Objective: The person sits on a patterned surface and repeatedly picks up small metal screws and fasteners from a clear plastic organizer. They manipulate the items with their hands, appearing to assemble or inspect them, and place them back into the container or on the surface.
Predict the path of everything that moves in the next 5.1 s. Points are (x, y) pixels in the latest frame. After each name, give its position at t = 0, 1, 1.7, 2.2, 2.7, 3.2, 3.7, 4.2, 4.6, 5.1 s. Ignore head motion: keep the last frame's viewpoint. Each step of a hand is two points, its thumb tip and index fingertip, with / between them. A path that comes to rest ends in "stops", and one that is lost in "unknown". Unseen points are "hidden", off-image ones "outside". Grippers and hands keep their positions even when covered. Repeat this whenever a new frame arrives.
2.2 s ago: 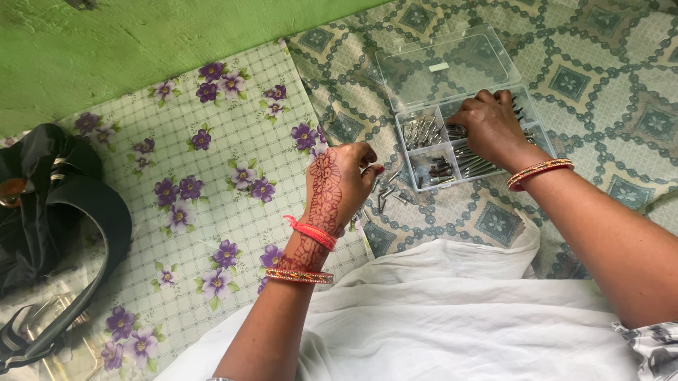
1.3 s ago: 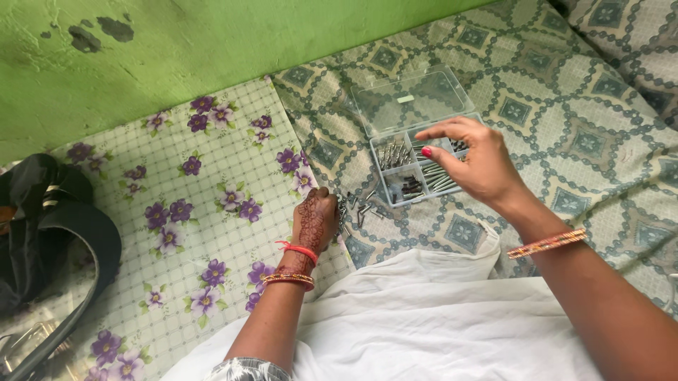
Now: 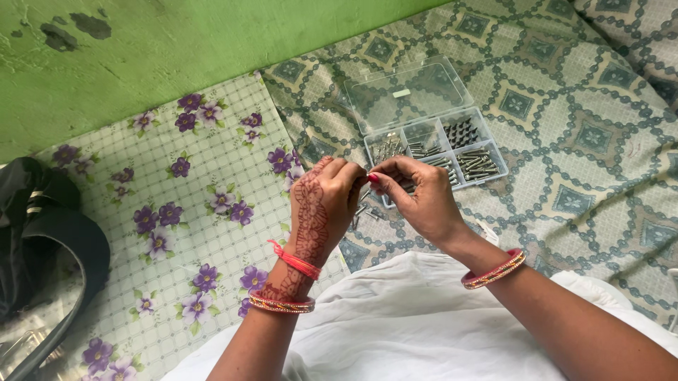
small silver screw: hidden hidden hidden hidden hidden hidden hidden hidden (315, 187) (377, 171)
left hand: (364, 177)/(357, 178) (367, 179)/(358, 177) (362, 180)/(358, 177) (363, 181)/(352, 181) (359, 176)/(349, 176) (354, 178)/(345, 178) (324, 184)/(325, 185) (317, 203)/(315, 198) (318, 191)/(316, 186) (370, 168)/(372, 162)
right hand: (376, 180)/(371, 172) (378, 178)/(375, 168) (378, 177)/(373, 168) (374, 186)/(370, 177) (452, 137)/(447, 132) (443, 139)/(436, 144) (430, 139)/(424, 137) (437, 141)/(434, 132) (431, 148)/(426, 139) (384, 178)/(378, 163)

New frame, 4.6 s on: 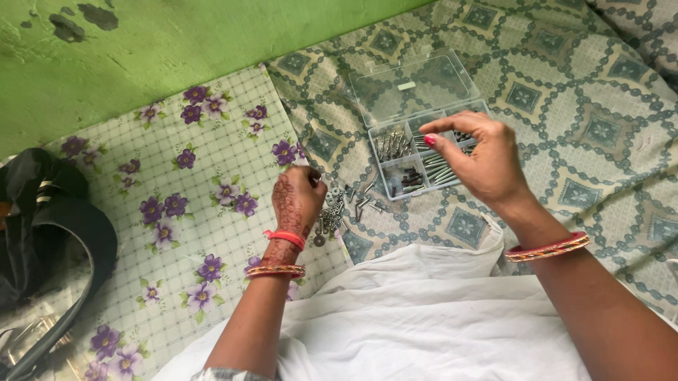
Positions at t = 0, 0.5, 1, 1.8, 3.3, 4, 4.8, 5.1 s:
small silver screw: (317, 180) (377, 163) (380, 159) (376, 158) (374, 161) (372, 165) (373, 165) (381, 159)
left hand: (320, 185)/(317, 179) (370, 159)/(372, 154) (372, 160)/(374, 151) (371, 161)/(369, 156) (370, 163)/(366, 161) (365, 166)/(360, 164) (373, 165)/(364, 162) (372, 167)/(370, 156)
right hand: (431, 140)/(426, 131) (384, 169)/(378, 154) (391, 160)/(385, 146) (383, 165)/(380, 153) (381, 168)/(380, 155) (380, 169)/(380, 159) (382, 172)/(380, 162) (391, 161)/(390, 151)

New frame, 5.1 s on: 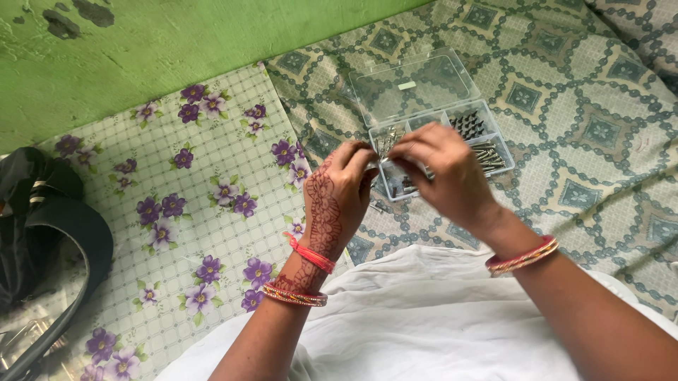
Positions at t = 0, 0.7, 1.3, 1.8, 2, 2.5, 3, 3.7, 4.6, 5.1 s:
left hand: (375, 168)/(374, 157) (317, 200)/(317, 189) (325, 206)/(316, 191) (326, 207)/(314, 192) (325, 205)/(313, 193) (305, 208)/(306, 207) (316, 207)/(312, 204) (322, 214)/(321, 211) (375, 155)/(377, 152) (372, 158)/(370, 151)
right hand: (395, 162)/(393, 152) (446, 132)/(442, 133) (446, 132)/(438, 134) (450, 129)/(442, 136) (455, 126)/(441, 135) (426, 127)/(422, 115) (419, 145)/(411, 131) (410, 145)/(404, 133) (392, 158)/(383, 148) (387, 161)/(381, 149)

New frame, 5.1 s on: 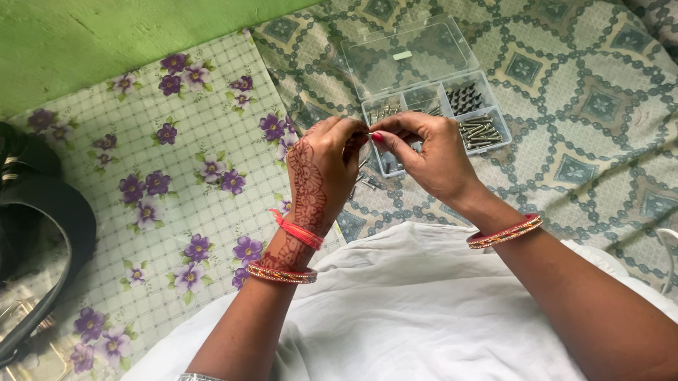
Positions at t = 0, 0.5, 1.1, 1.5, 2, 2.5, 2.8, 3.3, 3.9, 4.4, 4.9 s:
left hand: (363, 137)/(360, 130) (359, 131)/(356, 129) (356, 136)/(358, 128) (358, 131)/(356, 128) (367, 132)/(362, 126) (365, 132)/(366, 121) (364, 129)/(361, 120) (355, 136)/(360, 123) (300, 173)/(302, 168) (314, 179)/(312, 173) (311, 178)/(311, 177)
right hand: (379, 140)/(373, 127) (380, 135)/(376, 130) (386, 130)/(381, 128) (382, 130)/(379, 127) (384, 130)/(380, 123) (385, 131)/(383, 122) (384, 132)/(379, 121) (392, 126)/(387, 118) (452, 97)/(443, 95) (442, 102)/(437, 105) (422, 87)/(417, 84)

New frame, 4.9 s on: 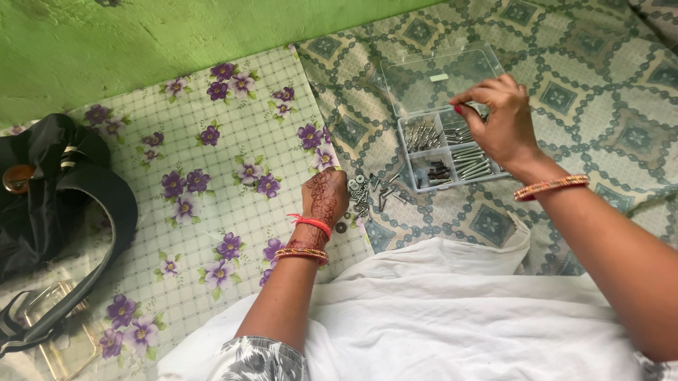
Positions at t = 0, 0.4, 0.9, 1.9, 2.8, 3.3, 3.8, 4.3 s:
left hand: (339, 188)/(339, 186) (333, 187)/(338, 187) (357, 192)/(356, 193) (407, 123)/(403, 116) (407, 119)/(399, 117) (410, 121)/(401, 116) (404, 125)/(398, 121) (401, 123)/(398, 117)
right hand: (458, 107)/(454, 104) (464, 92)/(462, 88) (452, 119)/(444, 112) (422, 124)/(421, 112) (424, 123)/(417, 112) (423, 120)/(416, 109) (420, 123)/(414, 114) (417, 128)/(413, 115)

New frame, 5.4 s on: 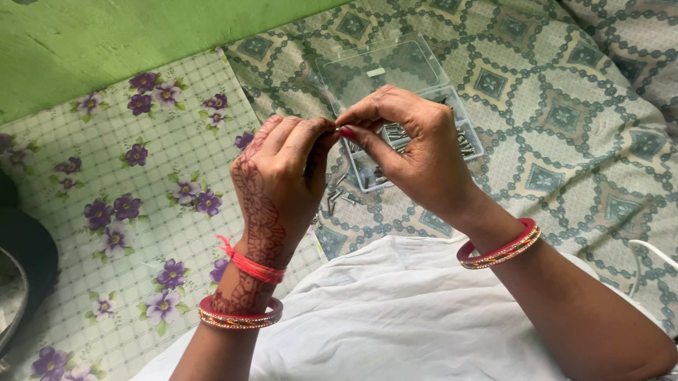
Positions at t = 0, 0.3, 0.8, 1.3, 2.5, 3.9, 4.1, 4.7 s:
left hand: (333, 132)/(325, 126) (334, 132)/(326, 127) (320, 172)/(317, 170) (288, 194)/(289, 187) (312, 207)/(308, 199) (326, 136)/(326, 127) (319, 119)/(320, 113) (336, 133)/(331, 123)
right hand: (348, 132)/(342, 121) (351, 136)/(341, 125) (444, 49)/(440, 43) (422, 119)/(417, 120) (435, 116)/(411, 118) (368, 108)/(365, 94) (354, 122)/(345, 99) (349, 130)/(345, 124)

